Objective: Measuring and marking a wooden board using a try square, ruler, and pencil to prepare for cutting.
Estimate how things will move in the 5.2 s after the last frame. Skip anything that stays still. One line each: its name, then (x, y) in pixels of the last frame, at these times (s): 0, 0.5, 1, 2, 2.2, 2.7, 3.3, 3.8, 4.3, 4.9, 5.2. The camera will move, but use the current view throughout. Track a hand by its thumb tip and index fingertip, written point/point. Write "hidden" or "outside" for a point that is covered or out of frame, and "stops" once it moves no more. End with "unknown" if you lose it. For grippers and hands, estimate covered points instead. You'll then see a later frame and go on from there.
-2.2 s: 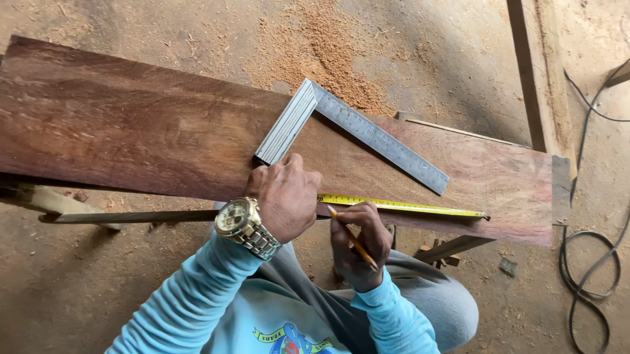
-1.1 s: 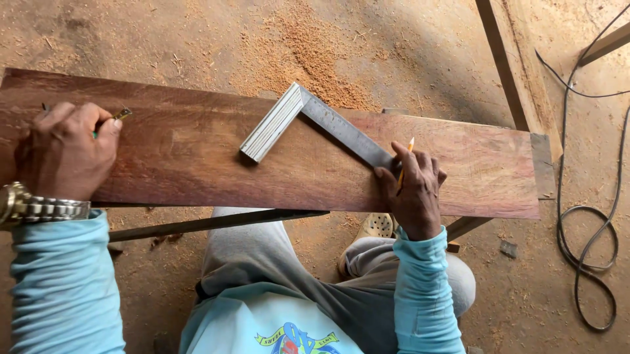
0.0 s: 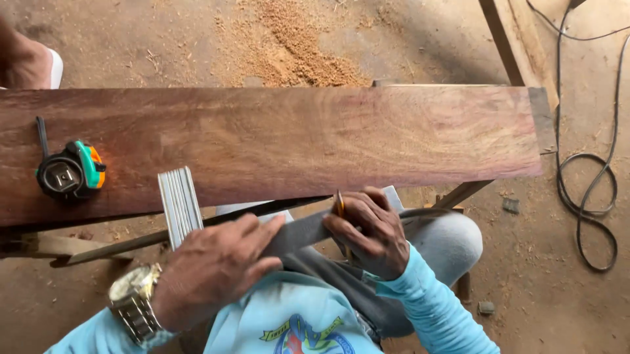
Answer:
metal try square: (281, 239) (206, 174) (206, 182) (282, 150) (287, 152) (298, 157) (298, 156) (298, 156) (298, 156) (298, 155) (281, 161)
orange pencil: (342, 218) (418, 178) (408, 180) (331, 223) (338, 222) (336, 223) (360, 202) (343, 192) (343, 193) (357, 188) (395, 180)
left hand: (279, 272)/(283, 216) (194, 187)/(221, 159) (196, 193)/(223, 164) (298, 152)/(268, 103) (293, 221)/(291, 165) (265, 237)/(298, 193) (268, 237)/(299, 201) (266, 238)/(299, 201) (266, 238)/(299, 200) (266, 239)/(300, 202) (256, 230)/(270, 188)
right hand: (330, 233)/(327, 216) (405, 162)/(404, 157) (393, 165)/(394, 159) (304, 214)/(302, 216) (317, 210)/(311, 211) (312, 214)/(303, 208) (376, 189)/(349, 194) (333, 176)/(332, 187) (331, 178)/(332, 187) (351, 179)/(337, 181) (425, 178)/(386, 160)

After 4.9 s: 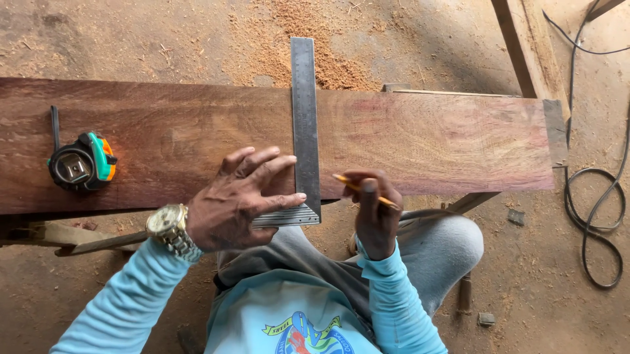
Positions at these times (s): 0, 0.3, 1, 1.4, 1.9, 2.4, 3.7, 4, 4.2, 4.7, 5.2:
metal try square: (306, 154) (289, 160) (237, 85) (220, 159) (215, 163) (223, 165) stops
orange pencil: (365, 191) (404, 183) (443, 155) (441, 156) (439, 157) stops
left hand: (271, 238)/(307, 202) (261, 229)/(277, 187) (205, 112)/(224, 75) (225, 170)/(246, 142) (223, 178)/(233, 149) (224, 178)/(237, 152) stops
right hand: (359, 181)/(345, 183) (435, 183)/(395, 163) (451, 141)/(431, 134) (443, 141)/(432, 131) (441, 142)/(429, 133) (441, 140)/(428, 132) (439, 141)/(428, 132) stops

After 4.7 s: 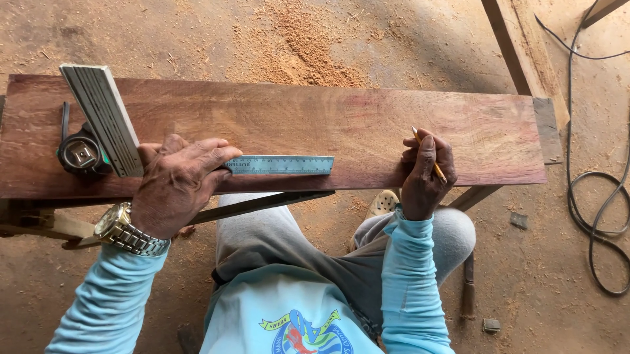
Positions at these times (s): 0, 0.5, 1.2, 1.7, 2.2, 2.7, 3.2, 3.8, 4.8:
orange pencil: (430, 155) (429, 155) (428, 157) (430, 160) (426, 163) (424, 165) (394, 188) (388, 188) (373, 201)
right hand: (430, 140)/(420, 132) (428, 141)/(419, 133) (427, 140)/(419, 132) (427, 145)/(434, 138) (424, 147)/(429, 145) (423, 150)/(426, 147) (390, 177)/(392, 170) (385, 178)/(388, 171) (366, 187)/(372, 182)

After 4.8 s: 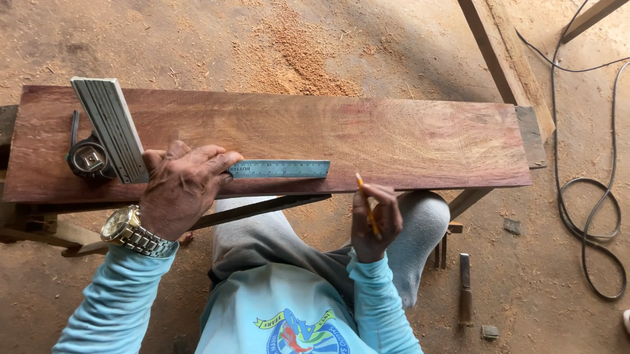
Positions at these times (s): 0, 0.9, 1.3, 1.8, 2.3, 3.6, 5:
metal try square: (231, 169) (233, 169) (232, 169) (233, 168) (236, 154) (273, 152) (307, 154)
orange pencil: (368, 206) (334, 206) (335, 206) (334, 206) (335, 206) (334, 206) (376, 205)
left hand: (225, 179)/(239, 155) (227, 178)/(239, 155) (226, 179)/(240, 156) (225, 178)/(240, 154) (240, 172)/(241, 138) (240, 221)/(267, 187) (283, 229)/(306, 197)
right hand: (362, 192)/(368, 186) (324, 196)/(329, 188) (325, 195)/(329, 189) (325, 195)/(330, 189) (326, 195)/(330, 190) (323, 195)/(328, 191) (369, 197)/(369, 188)

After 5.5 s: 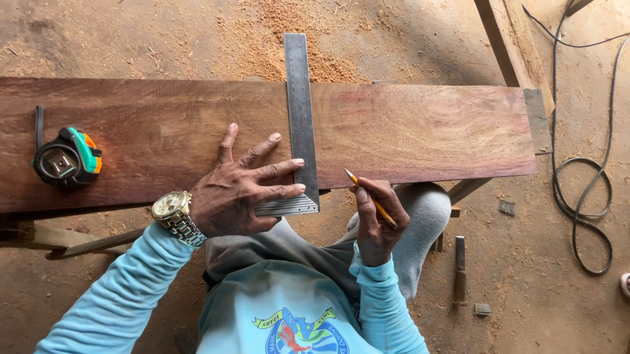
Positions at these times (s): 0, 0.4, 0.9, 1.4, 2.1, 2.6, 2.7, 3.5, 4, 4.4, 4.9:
metal try square: (302, 144) (302, 141) (303, 139) (296, 142) (294, 144) (297, 140) (298, 139) (160, 183) (174, 207) (175, 224) (183, 226)
orange pencil: (371, 199) (371, 196) (371, 193) (345, 109) (328, 88) (335, 153) (341, 185) (361, 79) (239, 79) (238, 83) (227, 89)
left hand: (276, 225)/(303, 191) (275, 223)/(302, 191) (275, 219)/(302, 188) (270, 222)/(297, 180) (265, 221)/(299, 180) (268, 220)/(302, 178) (269, 221)/(304, 178) (131, 232)/(157, 205) (181, 255)/(147, 216) (173, 260)/(153, 226) (195, 268)/(163, 234)
right hand: (362, 189)/(361, 178) (362, 188)/(362, 178) (362, 185)/(363, 174) (332, 102)/(331, 100) (315, 80)/(315, 81) (323, 149)/(325, 144) (327, 182)/(326, 175) (346, 78)/(341, 71) (221, 89)/(217, 83) (224, 92)/(217, 87) (220, 95)/(208, 91)

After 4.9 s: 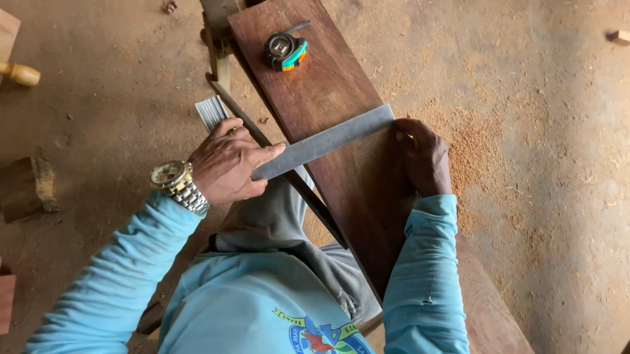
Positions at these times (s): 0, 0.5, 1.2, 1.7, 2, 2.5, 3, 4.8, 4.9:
metal try square: (290, 157) (296, 148) (271, 0) outside outside outside (273, 13) hidden hidden
teal and orange tape measure: (286, 51) (286, 51) (286, 51) outside outside outside outside hidden hidden
orange pencil: (408, 137) (406, 133) hidden hidden hidden hidden (419, 189) outside outside
reddish wooden board: (366, 177) (366, 177) (366, 177) (366, 177) (366, 177) (366, 177) (366, 177) (347, 181) (343, 198)
left hand: (261, 181)/(279, 146) (292, 163)/(281, 144) (282, 61)/(247, 21) (272, 2)/outside outside outside (278, 77)/(252, 1) unknown
right hand: (401, 134)/(399, 124) (400, 132)/(397, 122) (404, 131)/(417, 157) (434, 142)/(438, 141) (434, 158)/(436, 167) (440, 154)/(446, 183) (379, 198)/(417, 165) outside outside

